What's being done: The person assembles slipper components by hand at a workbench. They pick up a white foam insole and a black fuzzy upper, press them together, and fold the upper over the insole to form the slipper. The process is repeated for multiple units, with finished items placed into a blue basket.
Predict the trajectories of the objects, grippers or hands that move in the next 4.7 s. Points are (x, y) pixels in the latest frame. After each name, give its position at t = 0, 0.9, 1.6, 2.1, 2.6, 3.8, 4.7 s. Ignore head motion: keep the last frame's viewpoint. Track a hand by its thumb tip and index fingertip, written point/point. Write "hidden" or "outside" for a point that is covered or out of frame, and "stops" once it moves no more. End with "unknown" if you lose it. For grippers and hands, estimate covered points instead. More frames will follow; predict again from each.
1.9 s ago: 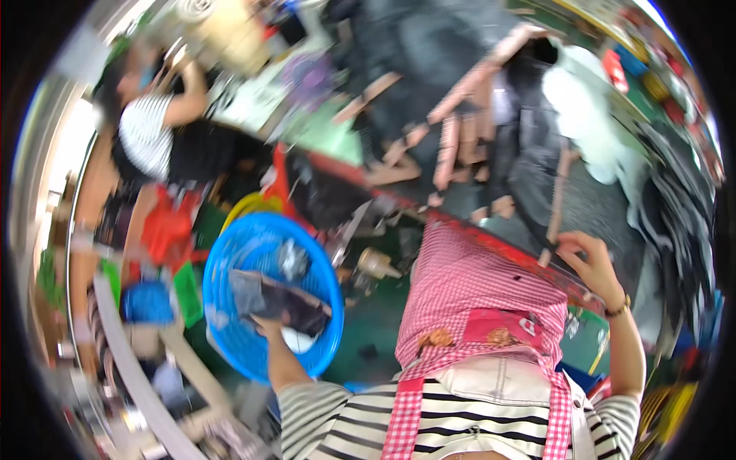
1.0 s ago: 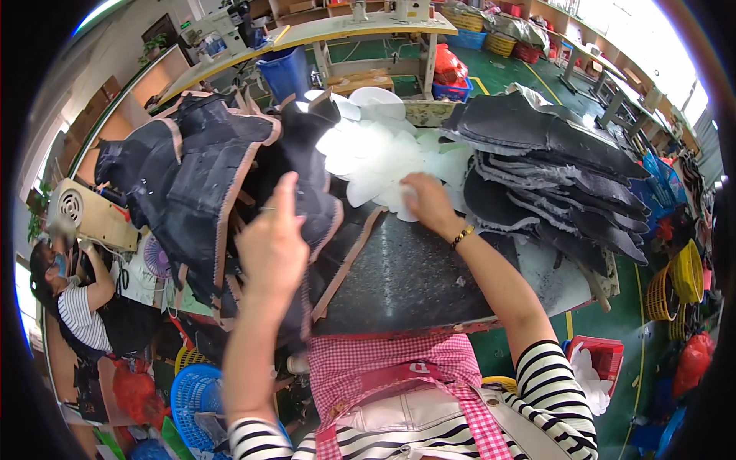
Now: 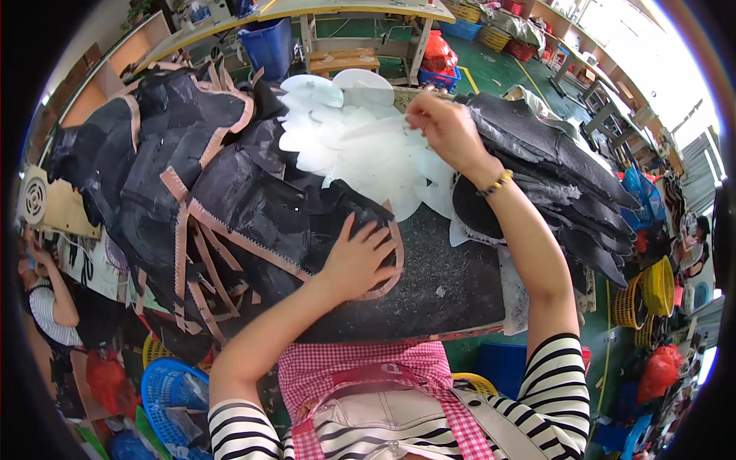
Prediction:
black upper with pink trim: (287, 213) (276, 225) (276, 225) (281, 222) (352, 262) (362, 282) (362, 282)
white half-moon insert: hidden (380, 268) (373, 263) (363, 275) (444, 270) (443, 277) (443, 277)
white notched insert: hidden hidden hidden hidden hidden (303, 126) (320, 300)
left hand: (391, 269)/(393, 239) (333, 266)/(340, 263) (356, 289)/(356, 291) (326, 284)/(316, 278) (339, 320)/(353, 300) (375, 190)/(357, 164) (299, 312)/(294, 313)
right hand: (419, 130)/(413, 122) (396, 254)/(400, 226) (404, 230)/(402, 231) (400, 255)/(410, 224) (436, 225)/(418, 197) (351, 134)/(349, 130) (343, 325)/(334, 306)

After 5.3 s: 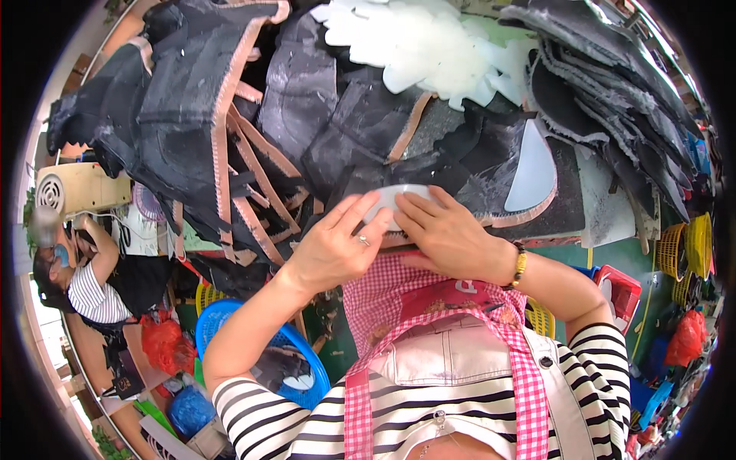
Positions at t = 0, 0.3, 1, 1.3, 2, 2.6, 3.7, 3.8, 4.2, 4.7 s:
black upper with pink trim: (449, 184) (413, 209) (444, 139) (458, 156) (524, 204) (524, 204) (497, 235) (499, 223) (503, 218) (498, 221)
left hand: (368, 242)/(371, 230) (390, 233)/(378, 193) (462, 197)/(452, 165) (419, 200)/(420, 197) (583, 123)/(587, 86) (571, 75)/(579, 59) (534, 197)/(508, 185) (516, 193)/(493, 184) (512, 195)/(490, 189) (507, 196)/(490, 189)
right hand: (414, 237)/(412, 225) (416, 237)/(425, 207) (494, 209)/(478, 192) (514, 195)/(507, 168) (594, 59)/(594, 41) unknown

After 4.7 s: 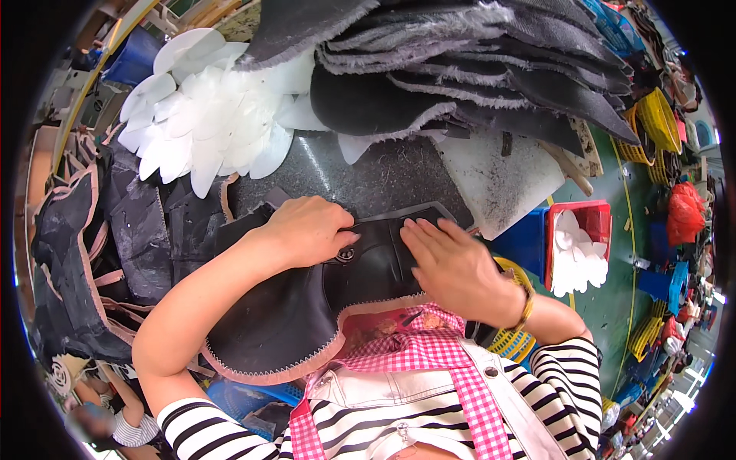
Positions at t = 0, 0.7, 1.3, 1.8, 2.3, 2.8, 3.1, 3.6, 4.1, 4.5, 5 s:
black upper with pink trim: (333, 287) (313, 380) (314, 412) (274, 426) outside outside outside outside (258, 376) (256, 354) (266, 248)
grey and black fuzzy lining: hidden hidden hidden hidden hidden hidden hidden hidden (148, 422) (191, 398) (271, 321)
left hand: (354, 236)/(336, 235) (329, 354)/(296, 324) (318, 376)/(275, 364) (251, 386)/(223, 369) (235, 430)/(188, 445) (226, 428)/(202, 429) (230, 442)/(205, 445) (222, 439)/(207, 444) (228, 372)/(188, 311) (259, 379)/(242, 364) (262, 316)/(263, 300)
right hand: (421, 269)/(409, 235) (423, 310)/(392, 310) (384, 360)/(371, 363) (281, 376)/(250, 363) (287, 438)/(269, 406) (307, 447)/(290, 417) (262, 443)/(257, 433) (285, 427)/(305, 397) (271, 354)/(301, 298) (342, 358)/(311, 324) (345, 259)/(315, 250)

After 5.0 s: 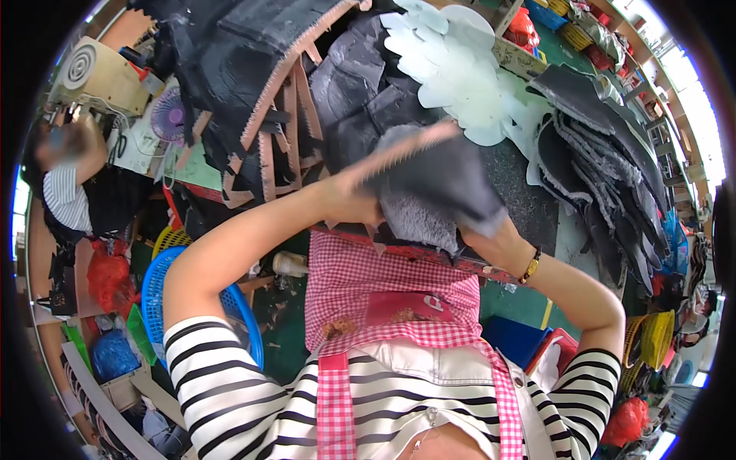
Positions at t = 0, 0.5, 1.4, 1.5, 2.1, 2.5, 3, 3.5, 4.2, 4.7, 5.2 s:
black upper with pink trim: (431, 178) (476, 203) (473, 196) (471, 197) (461, 212) (464, 194) (447, 198) (457, 200) (459, 194) (460, 204) (460, 226)
white half-moon insert: hidden (370, 188) hidden hidden hidden hidden (379, 165) hidden hidden hidden hidden
grey and black fuzzy lining: (423, 219) (445, 194) (431, 193) (430, 193) (425, 198) (424, 195) (421, 206) (421, 197) (432, 198) (437, 212) (439, 250)
left hand: (362, 220)/(379, 210) (412, 244)/(426, 234) (384, 203)/(366, 206) (384, 204)/(366, 208) (381, 212)/(356, 180) (382, 213)/(353, 171) (392, 249)/(388, 222) (396, 265)/(394, 249) (398, 175)/(395, 147) (395, 181)/(408, 138) (375, 236)/(385, 230)
right hand: (467, 234)/(451, 213) (471, 250)/(455, 213) (457, 257)/(434, 244) (457, 257)/(435, 245) (435, 185)/(431, 145) (435, 180)/(429, 143) (438, 192)/(412, 175) (399, 177)/(402, 162) (425, 231)/(419, 211) (467, 199)/(481, 171) (476, 216)/(473, 193)

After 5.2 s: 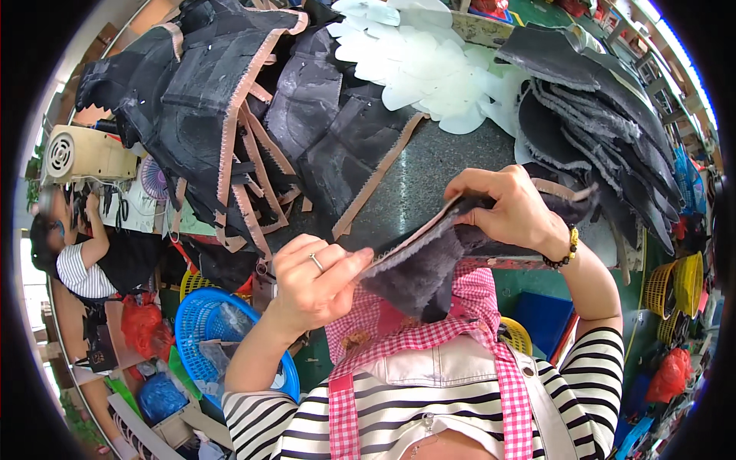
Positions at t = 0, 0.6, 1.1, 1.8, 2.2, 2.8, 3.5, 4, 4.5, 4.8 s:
black upper with pink trim: (443, 236) (429, 250) (408, 243) (423, 233) (411, 223) (420, 162) (415, 172) (477, 207) (450, 249) (450, 347)
grey and black fuzzy lining: (425, 264) (410, 280) (391, 259) (409, 249) (394, 242) (444, 168) (440, 176) (468, 225) (409, 214) (469, 343)
left hand: (358, 263)/(364, 257) (369, 255)/(392, 237) (426, 215)/(405, 213) (418, 215)/(400, 216) (415, 200)/(407, 205) (374, 139)/(369, 133) (472, 158)/(478, 135) (463, 203)/(486, 200) (507, 317)/(533, 311) (376, 384)/(383, 374)
right hand: (463, 217)/(454, 194) (475, 233)/(476, 218) (457, 208)/(439, 176) (474, 170)/(488, 149) (481, 178)/(493, 145) (430, 255)/(444, 199) (502, 206)/(542, 164) (534, 250)/(533, 215) (571, 352)/(565, 306) (548, 323)/(531, 244)

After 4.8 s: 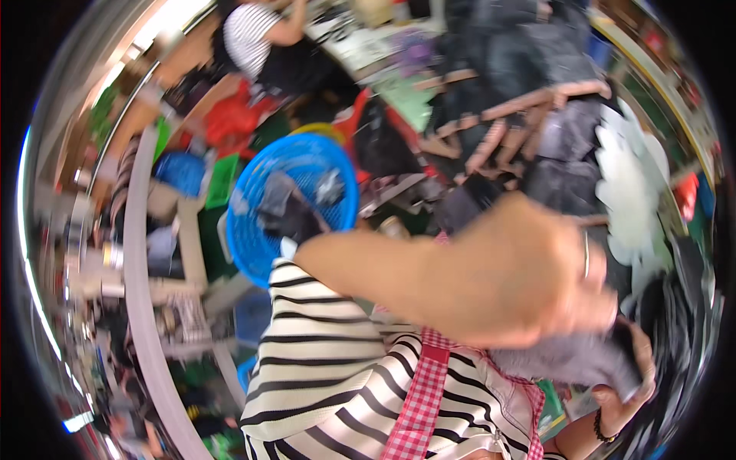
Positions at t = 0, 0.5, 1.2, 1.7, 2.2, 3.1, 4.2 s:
black upper with pink trim: (552, 351) (272, 166) (290, 203) stops
grey and black fuzzy lining: (563, 359) (269, 140) (291, 202) stops
black upper with pink trim: (529, 63) (529, 63) (529, 63) (640, 245) (572, 227) (565, 222) (565, 222)
left hand: (554, 316)/(579, 307) (228, 124)/(221, 123) (553, 103)/(569, 59) (647, 85)/(664, 87) (586, 209)/(600, 206) (617, 243)/(620, 233) (614, 293)/(615, 276)
right hand: (605, 386)/(631, 333) (568, 279)/(568, 262) (596, 230)/(600, 215) (646, 275)/(652, 260) (625, 293)/(644, 274) (623, 283)/(637, 265) (618, 298)/(622, 296)

